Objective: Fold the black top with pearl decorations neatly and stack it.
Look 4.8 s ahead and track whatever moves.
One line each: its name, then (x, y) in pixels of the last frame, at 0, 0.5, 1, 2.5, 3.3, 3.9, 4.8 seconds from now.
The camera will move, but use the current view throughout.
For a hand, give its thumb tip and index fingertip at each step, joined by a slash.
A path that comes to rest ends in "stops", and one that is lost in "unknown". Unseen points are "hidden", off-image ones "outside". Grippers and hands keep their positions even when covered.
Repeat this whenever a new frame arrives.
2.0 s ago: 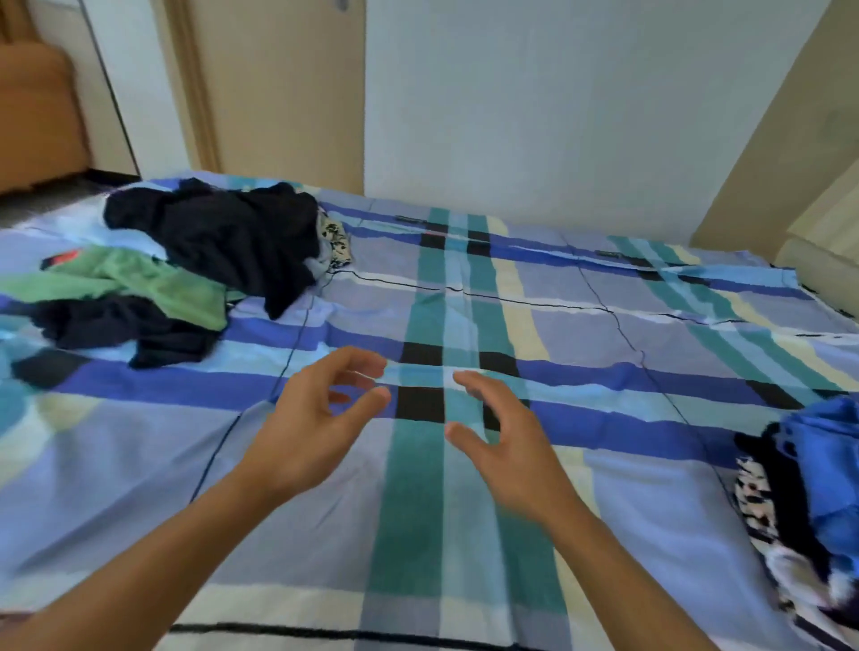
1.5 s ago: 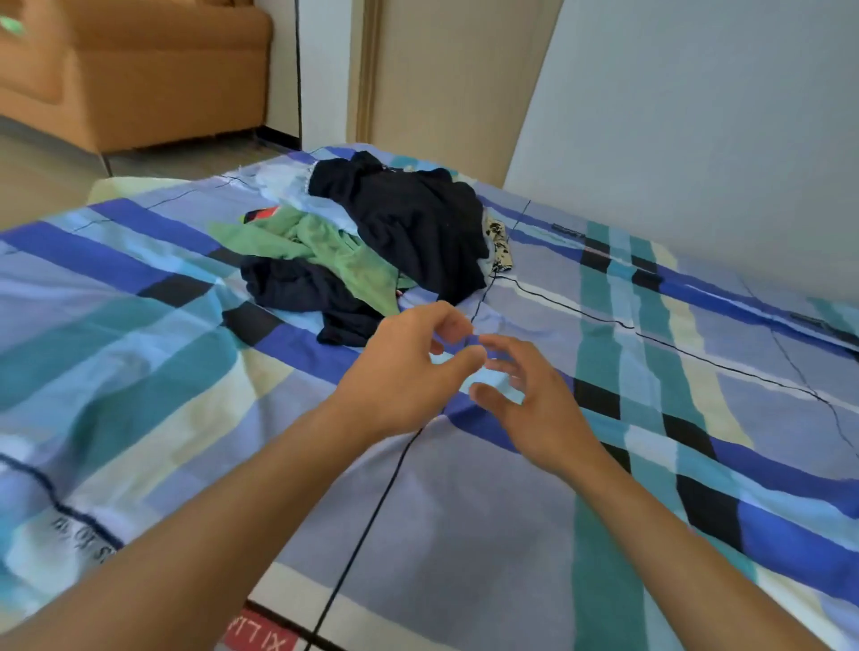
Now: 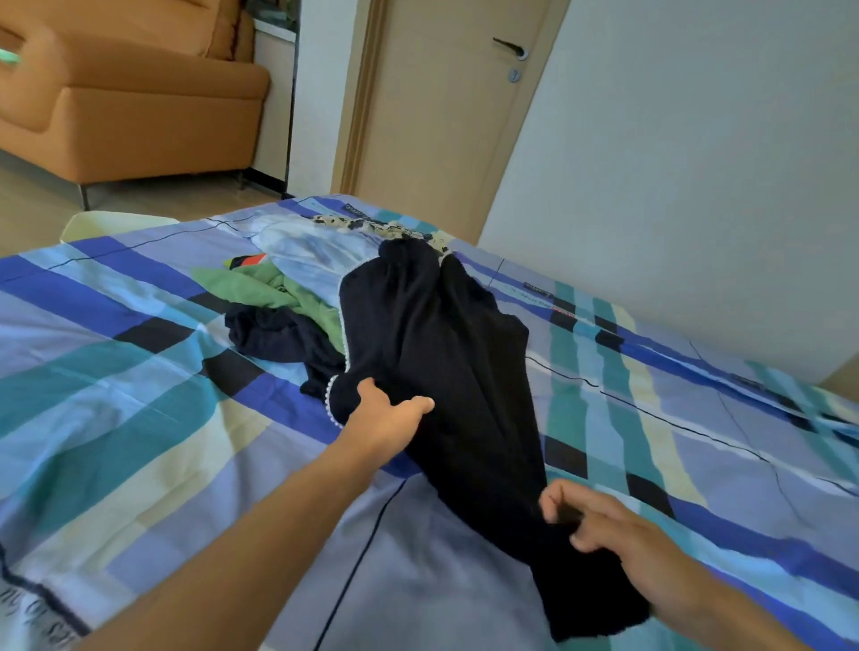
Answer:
black top with pearl trim: (450, 389) (550, 496) (554, 494) (614, 632) (592, 613) (569, 605) (839, 402)
left hand: (428, 395)/(370, 375) (555, 530)/(554, 493) outside/(685, 585) (614, 617)/(666, 600) (586, 511)/(600, 557) (618, 549)/(581, 561) outside
right hand: (570, 554)/(550, 537) (746, 630)/(755, 603) outside/(666, 587) outside/(780, 596) outside outside outside

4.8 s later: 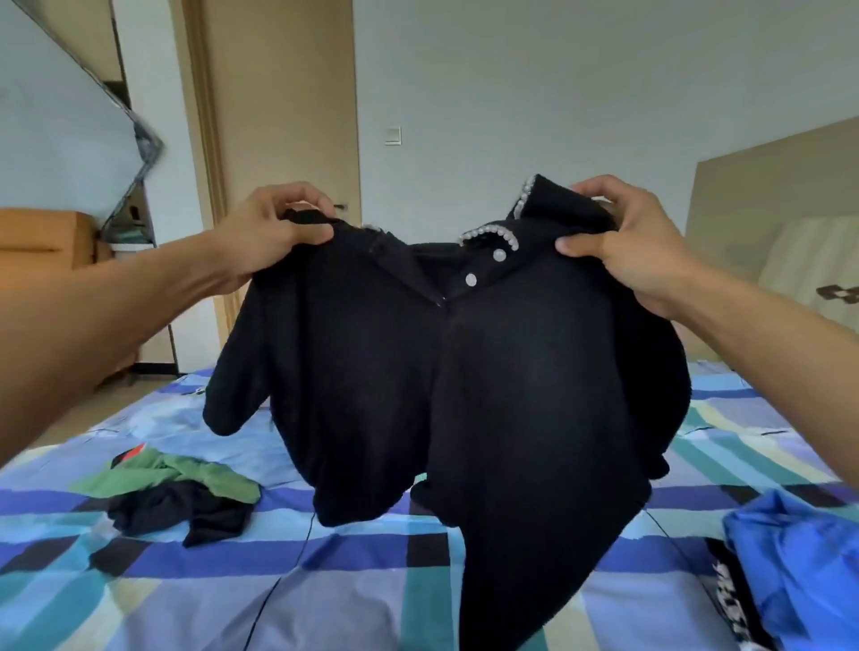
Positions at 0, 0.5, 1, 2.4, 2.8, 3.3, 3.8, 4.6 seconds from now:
black top with pearl trim: (463, 396) (439, 472) outside outside (414, 618) (418, 602) (420, 618) (434, 621)
left hand: (331, 235)/(334, 223) (322, 257)/(343, 243) (422, 584)/(425, 534) outside (519, 605)/(520, 601) (573, 578)/(553, 534) (572, 579)/(554, 533) outside/(530, 625)
right hand: (558, 247)/(560, 201) (541, 283)/(521, 264) (483, 557)/(490, 509) (607, 573)/(625, 555) (599, 522)/(618, 504) (577, 507)/(624, 494) (604, 496)/(638, 493) (525, 500)/(524, 468)

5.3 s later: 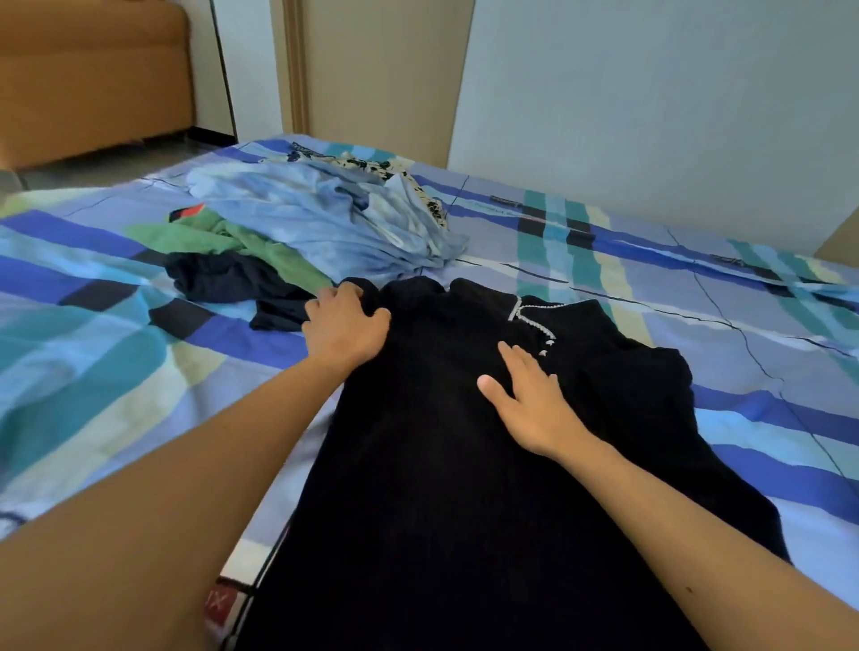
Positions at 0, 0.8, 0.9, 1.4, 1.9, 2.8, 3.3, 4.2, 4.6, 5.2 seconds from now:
black top with pearl trim: (490, 470) (484, 438) (487, 436) (470, 444) (470, 451) (486, 462) (484, 460) (495, 444) stops
left hand: (384, 313)/(358, 297) (396, 312)/(400, 308) (384, 314)/(390, 302) (341, 301)/(337, 262) (442, 277)/(468, 254) (424, 399)/(450, 392) (427, 399)/(444, 388) (465, 364)/(439, 384) (463, 369)/(437, 381) (454, 380)/(435, 379)
right hand: (483, 376)/(501, 342) (400, 364)/(407, 326) (399, 365)/(409, 325) (403, 328)/(414, 303) (471, 239)/(429, 274) (427, 296)/(452, 313) (449, 289)/(454, 278) (460, 306)/(450, 311) (436, 262)/(443, 270) (425, 276)/(441, 283)

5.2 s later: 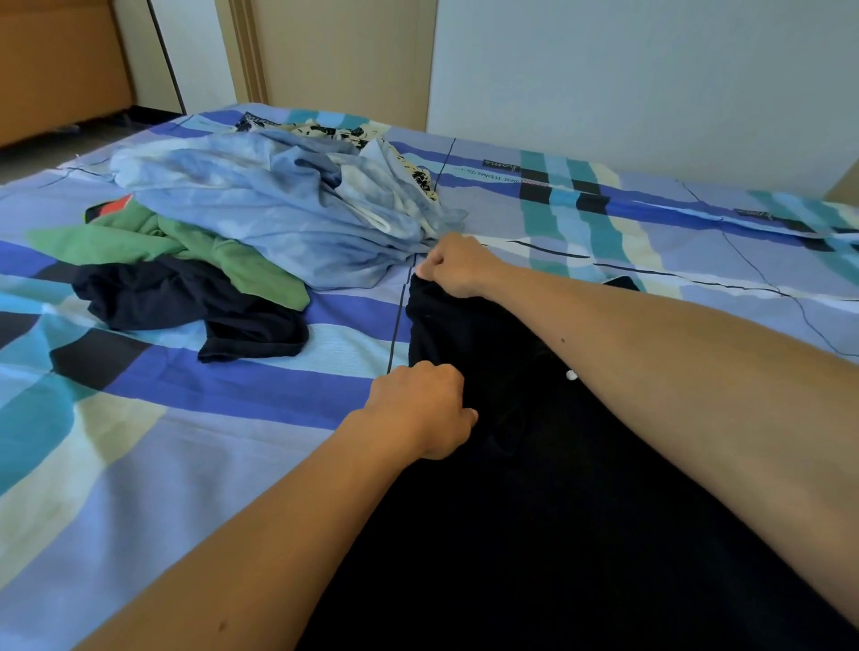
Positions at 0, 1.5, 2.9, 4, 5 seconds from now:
black top with pearl trim: (537, 483) (577, 447) (650, 615) (602, 564) (603, 569)
left hand: (475, 406)/(450, 405) (540, 199)/(532, 166) (528, 436)/(502, 437) (551, 405)/(512, 362) outside
right hand: (421, 267)/(444, 276) (708, 230)/(736, 211) outside (847, 467)/outside outside

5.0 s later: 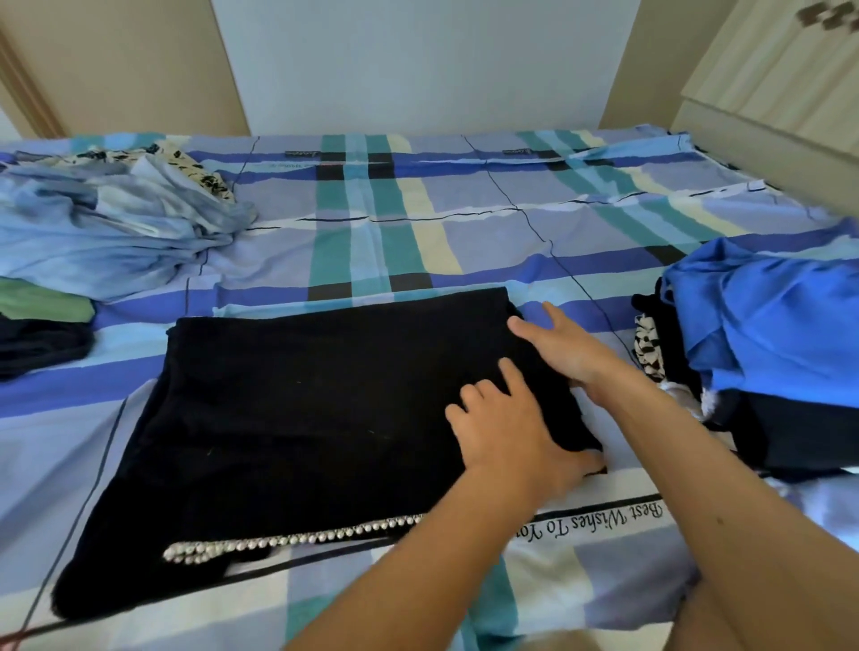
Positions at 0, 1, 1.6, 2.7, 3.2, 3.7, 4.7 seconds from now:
black top with pearl trim: (336, 423) (246, 422) (269, 442) (343, 422) (339, 417) (351, 413) (350, 413)
left hand: (599, 452)/(500, 358) (231, 401)/(200, 326) (258, 409)/(239, 367) (266, 370)/(241, 360) (239, 336)/(236, 350) (254, 357)/(257, 383) (294, 412)/(326, 393)
right hand: (504, 313)/(533, 302) (231, 246)/(215, 221) (279, 368)/(283, 336) (410, 350)/(462, 304) (436, 361)/(475, 298) (438, 408)/(479, 342) (426, 424)/(405, 405)

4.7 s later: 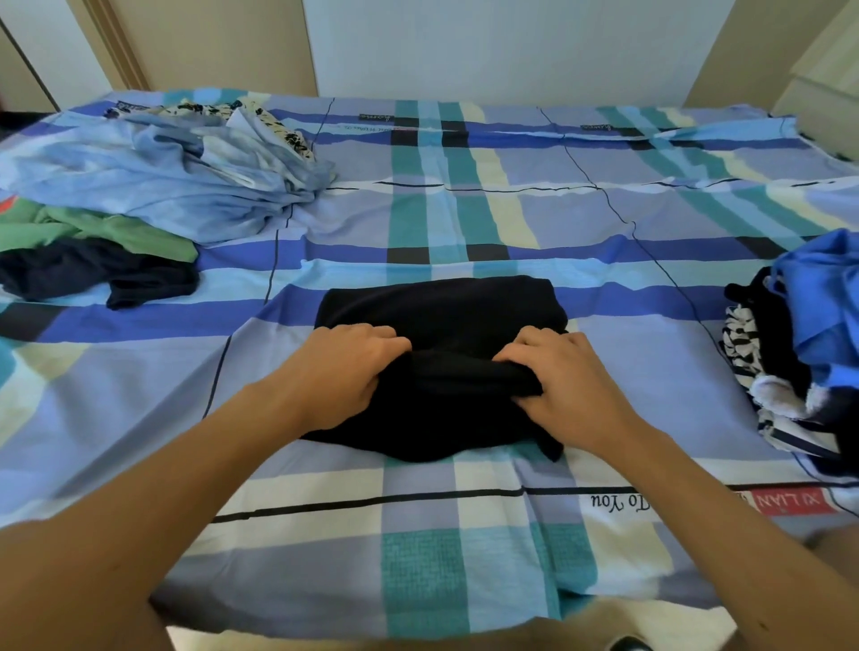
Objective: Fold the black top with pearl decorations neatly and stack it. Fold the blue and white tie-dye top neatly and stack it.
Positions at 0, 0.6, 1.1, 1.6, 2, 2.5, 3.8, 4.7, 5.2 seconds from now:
black top with pearl trim: (436, 369) (436, 386) (438, 387) (439, 383) (592, 281) outside outside hidden hidden
blue and white tie-dye top: (168, 174) (168, 174) (168, 174) (168, 174) (168, 174) (168, 174) (168, 174) (168, 174) (148, 178)
left hand: (387, 361)/(416, 347) (401, 428)/(380, 429) (412, 396)/(356, 311) (378, 386)/(387, 320) (537, 296)/(555, 187) outside outside (287, 256)/(277, 236) (202, 227)/(192, 229)
right hand: (508, 389)/(489, 368) (492, 438)/(518, 441) (496, 386)/(529, 332) (511, 381)/(513, 308) (721, 284)/(730, 172) outside outside (352, 258)/(348, 211) (227, 225)/(215, 207)

